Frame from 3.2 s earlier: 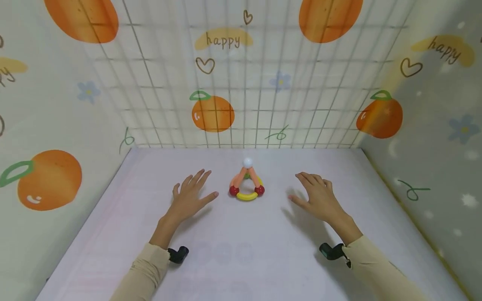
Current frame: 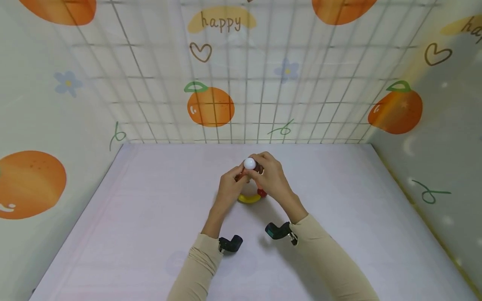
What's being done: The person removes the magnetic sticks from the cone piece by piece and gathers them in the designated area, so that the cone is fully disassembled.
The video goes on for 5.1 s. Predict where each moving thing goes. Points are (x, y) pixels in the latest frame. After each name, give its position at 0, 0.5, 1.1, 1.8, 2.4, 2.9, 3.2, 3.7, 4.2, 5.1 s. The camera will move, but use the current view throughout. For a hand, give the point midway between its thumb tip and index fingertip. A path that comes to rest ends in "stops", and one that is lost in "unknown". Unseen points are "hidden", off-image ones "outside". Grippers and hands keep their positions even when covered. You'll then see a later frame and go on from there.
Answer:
white ball: (249, 164) (266, 161) (285, 174) (282, 181) stops
straight pink stick: (257, 179) (257, 179) (257, 179) (257, 179) (257, 179) (257, 179) (258, 178) (263, 180) (264, 183) (279, 190)
right hand: (245, 167) (263, 163) (282, 175) (280, 183) (277, 180) (256, 171) (251, 171) (261, 173) (262, 179) (282, 186)

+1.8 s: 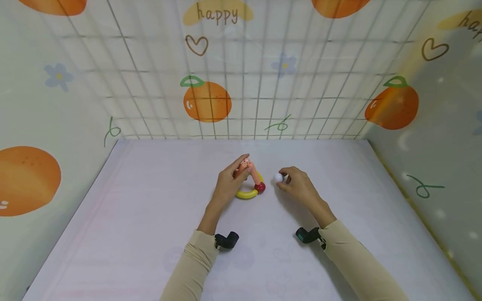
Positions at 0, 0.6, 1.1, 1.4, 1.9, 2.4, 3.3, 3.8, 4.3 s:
straight pink stick: (255, 174) (255, 174) (255, 174) (255, 174) (260, 176) (261, 180) (276, 186) (280, 191) (281, 195)
right hand: (277, 179) (274, 176) (253, 167) (249, 167) (258, 169) (259, 175) (279, 182) (288, 188) (288, 196)

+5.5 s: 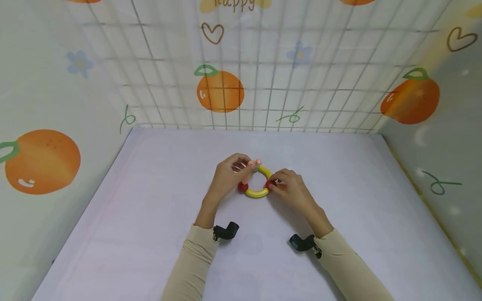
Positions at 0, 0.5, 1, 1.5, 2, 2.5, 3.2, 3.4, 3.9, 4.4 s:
straight pink stick: (247, 174) (238, 174) (225, 180) (224, 186) (215, 186) stops
straight pink stick: (258, 164) (258, 164) (258, 164) (258, 164) (258, 164) (258, 164) (257, 163) (258, 165) (261, 166) (281, 153)
left hand: (251, 164) (234, 167) (214, 176) (211, 186) (228, 169) (250, 164) stops
right hand: (267, 185) (268, 185) (267, 185) (267, 185) (269, 176) (261, 165) (256, 166) (258, 167) (262, 167) (288, 151)

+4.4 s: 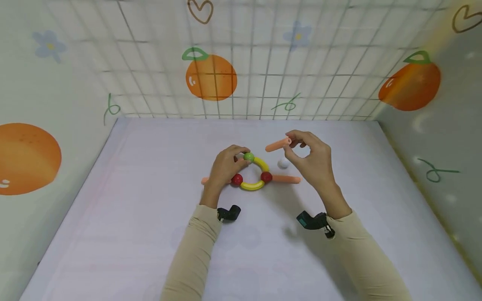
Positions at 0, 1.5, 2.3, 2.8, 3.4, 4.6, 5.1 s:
straight pink stick: (285, 179) (285, 179) (285, 179) (284, 182) (279, 187) (278, 194) (295, 181)
straight pink stick: (278, 145) (293, 169) stops
red ball: (266, 177) (266, 177) (266, 177) (265, 179) (258, 183) stops
left hand: (248, 157) (248, 158) (262, 164) (265, 181) (258, 184) stops
right hand: (285, 142) (302, 168) (299, 174) (293, 181) (289, 189) (287, 199) (304, 185)

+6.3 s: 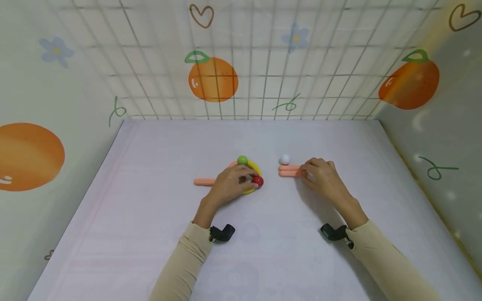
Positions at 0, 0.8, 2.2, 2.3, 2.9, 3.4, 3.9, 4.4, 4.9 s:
straight pink stick: (206, 181) hidden (254, 198) (257, 196) (260, 191) (268, 192) (291, 181) stops
red ball: hidden (230, 182) (244, 176) stops
red ball: (258, 181) (259, 181) (230, 157) (226, 160) stops
curved yellow stick: (249, 191) (249, 191) (242, 164) (239, 164) stops
curved yellow stick: (255, 166) (255, 166) (220, 161) (217, 164) hidden hidden (217, 166) stops
curved pink stick: (233, 165) (233, 165) hidden hidden (240, 190) stops
left hand: (256, 182) (231, 182) (242, 175) stops
right hand: (298, 175) (285, 188) (271, 197) (270, 197) (268, 196) (280, 196) (300, 185) (302, 183) (302, 181)

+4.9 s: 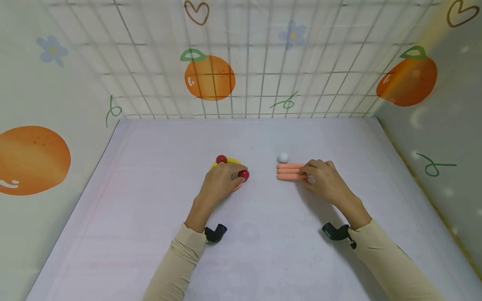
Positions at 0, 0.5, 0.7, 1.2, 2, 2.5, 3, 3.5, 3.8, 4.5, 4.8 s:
red ball: (244, 174) (244, 174) (244, 174) (244, 175) (244, 175) (246, 176) (257, 168) (285, 161) (293, 158) stops
left hand: (242, 174) (243, 175) (243, 175) (238, 176) (237, 185) stops
right hand: (300, 179) (301, 179) (299, 179) (277, 181) (242, 175) (242, 178) (255, 169) (282, 162) (291, 159) stops

